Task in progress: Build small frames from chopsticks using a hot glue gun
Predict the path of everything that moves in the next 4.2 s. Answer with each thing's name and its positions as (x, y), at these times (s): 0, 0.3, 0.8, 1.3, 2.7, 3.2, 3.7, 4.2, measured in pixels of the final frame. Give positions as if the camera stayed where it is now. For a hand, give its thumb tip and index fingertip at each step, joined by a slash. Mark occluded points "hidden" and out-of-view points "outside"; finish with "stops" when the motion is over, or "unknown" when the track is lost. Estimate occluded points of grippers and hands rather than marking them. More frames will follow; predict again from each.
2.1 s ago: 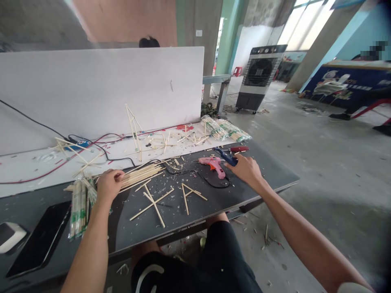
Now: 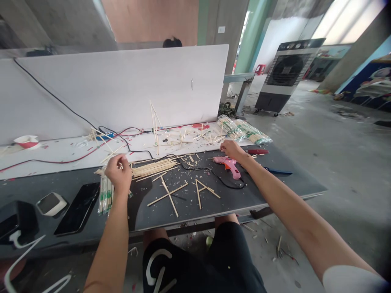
A-shaped chopstick frame: (203, 190) (203, 190) (203, 190) (203, 190) (202, 185) (199, 187) (199, 192) (195, 191)
short chopstick piece: hidden hidden (222, 179) (214, 199) hidden hidden hidden hidden
left hand: (125, 159)/(126, 157) (151, 205)/(151, 197) (213, 201)/(213, 192) (209, 199)/(210, 200) (200, 182)/(200, 187) (200, 187)/(199, 192) (199, 192)/(203, 192) (200, 190)/(200, 190)
right hand: (224, 150)/(222, 151) (227, 144)/(223, 145) (225, 173)/(222, 174) (214, 199)/(212, 199) (206, 193)/(202, 193) (203, 194)/(200, 193) (201, 199)/(200, 194) (201, 198)/(200, 193)

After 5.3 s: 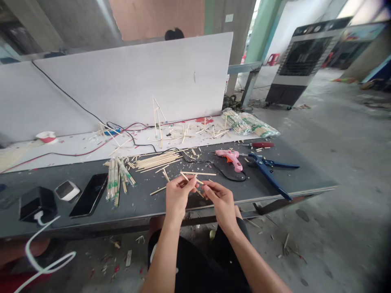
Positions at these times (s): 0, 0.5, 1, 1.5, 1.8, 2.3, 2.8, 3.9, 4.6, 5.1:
A-shaped chopstick frame: (195, 179) (195, 180) (158, 162) (162, 164) (163, 165) (155, 161) (183, 166) (201, 174) (202, 182) (202, 182)
short chopstick piece: hidden hidden hidden hidden hidden hidden hidden hidden (212, 192) (194, 191)
left hand: (198, 178)/(197, 177) (199, 179)/(197, 179) (158, 164)/(157, 163) (160, 168)/(161, 168) (164, 168)/(163, 167) (157, 163)/(156, 161) (187, 165)/(185, 162) (204, 171)/(203, 173) (208, 188)/(210, 195) (197, 192)/(199, 192)
right hand: (204, 186)/(201, 183) (202, 185)/(199, 185) (204, 187)/(201, 185) (202, 189)/(200, 186) (194, 183)/(193, 169) (241, 160)/(238, 166) (187, 195)/(184, 180) (214, 174)/(212, 178) (219, 191)/(217, 193) (219, 184)/(215, 182)

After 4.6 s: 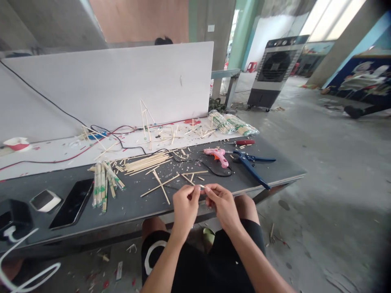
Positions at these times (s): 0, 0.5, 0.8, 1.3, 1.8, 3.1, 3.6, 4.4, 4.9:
pink hot glue gun: (218, 155) (218, 155) (218, 155) (218, 155) (217, 154) (212, 163) (244, 146) (222, 165) (218, 167)
short chopstick piece: (201, 187) (184, 188) hidden hidden hidden hidden hidden (183, 175) (184, 175)
left hand: (197, 184)/(200, 191) (187, 188)/(189, 189) (191, 183)/(195, 185) (192, 185)/(197, 183) (217, 206)/(221, 209) (207, 194)/(206, 193) (220, 278)/(223, 286) (185, 179)/(184, 176) (186, 178)/(184, 176)
right hand: (207, 186)/(206, 188) (208, 180)/(204, 178) (203, 174)/(198, 174) (204, 174)/(200, 177) (215, 157)/(220, 160) (205, 175)/(207, 173) (232, 154)/(232, 152) (211, 176)/(218, 175) (213, 174)/(218, 176)

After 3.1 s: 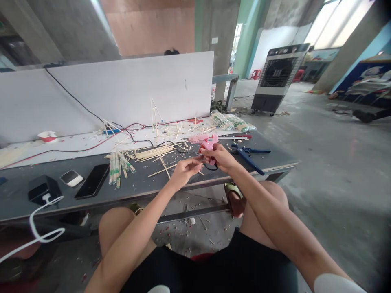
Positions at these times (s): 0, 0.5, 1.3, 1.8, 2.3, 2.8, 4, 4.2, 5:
pink hot glue gun: (208, 142) (234, 130) (216, 144) (213, 147) stops
short chopstick piece: hidden hidden (184, 153) (184, 153) (185, 153) (185, 153) (183, 152) (183, 152) (209, 142)
left hand: (202, 166)/(203, 167) (213, 238)/(215, 242) (186, 155)/(185, 155) (186, 155)/(185, 155) (186, 155)/(185, 155) (186, 155)/(185, 156) (185, 154)/(185, 153) (186, 154)/(184, 154) (205, 204)/(211, 203)
right hand: (201, 150)/(203, 153) (224, 137)/(225, 137) (207, 154)/(213, 155) (209, 154)/(213, 156) (209, 155)/(215, 156) (209, 155)/(215, 157) (210, 146)/(213, 150) (206, 146)/(207, 148) (208, 143)/(208, 145)

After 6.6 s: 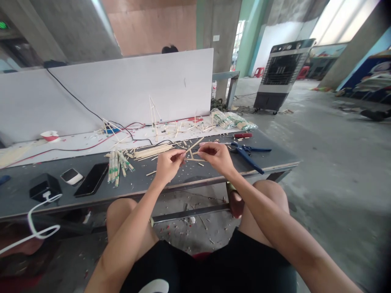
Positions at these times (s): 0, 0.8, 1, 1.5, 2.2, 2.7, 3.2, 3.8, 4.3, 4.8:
A-shaped chopstick frame: (191, 154) (192, 155) (191, 155) (191, 156) (191, 156) (191, 156) (191, 156) (186, 152) (187, 153) (177, 148)
short chopstick piece: (195, 153) (195, 154) (195, 154) (194, 155) (195, 155) (195, 155) (195, 155) (191, 151) (191, 151) (181, 144)
left hand: (187, 154)/(188, 154) (188, 154)/(189, 155) (187, 155)/(188, 155) (188, 155)/(189, 156) (187, 155)/(188, 156) (187, 156)/(188, 156) (187, 156)/(187, 157) (181, 152)/(182, 151) (181, 152)/(182, 152) (171, 146)/(172, 145)
right hand: (199, 153)/(198, 153) (197, 154)/(197, 155) (197, 154)/(197, 155) (197, 154)/(197, 155) (197, 155)/(197, 155) (197, 155)/(197, 156) (196, 155)/(196, 156) (206, 142)/(201, 145) (198, 169)/(189, 163) (215, 144)/(215, 149)

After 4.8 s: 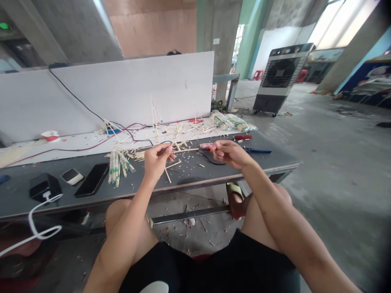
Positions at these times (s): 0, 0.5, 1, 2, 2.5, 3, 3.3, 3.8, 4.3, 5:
A-shaped chopstick frame: (178, 148) (158, 152) (167, 150) (181, 153) (187, 157) (187, 156) (187, 157) (178, 152) (210, 186) (181, 169)
short chopstick piece: (183, 145) hidden hidden (185, 152) (191, 156) (191, 155) (191, 156) (183, 149) (213, 188) (184, 172)
left hand: (173, 147)/(173, 146) (152, 147)/(152, 145) (160, 150)/(160, 147) (174, 154)/(174, 151) (180, 158)/(182, 155) (179, 158)/(181, 155) (179, 157)/(182, 155) (172, 151)/(172, 149) (211, 181)/(212, 183) (180, 166)/(181, 162)
right hand: (216, 145)/(216, 150) (325, 120)/(318, 129) (228, 162)/(224, 165) (203, 145)/(196, 146) (193, 158)/(191, 157) (192, 159)/(190, 158) (192, 159)/(191, 159) (208, 141)/(198, 148) (209, 134)/(202, 140) (212, 145)/(210, 143)

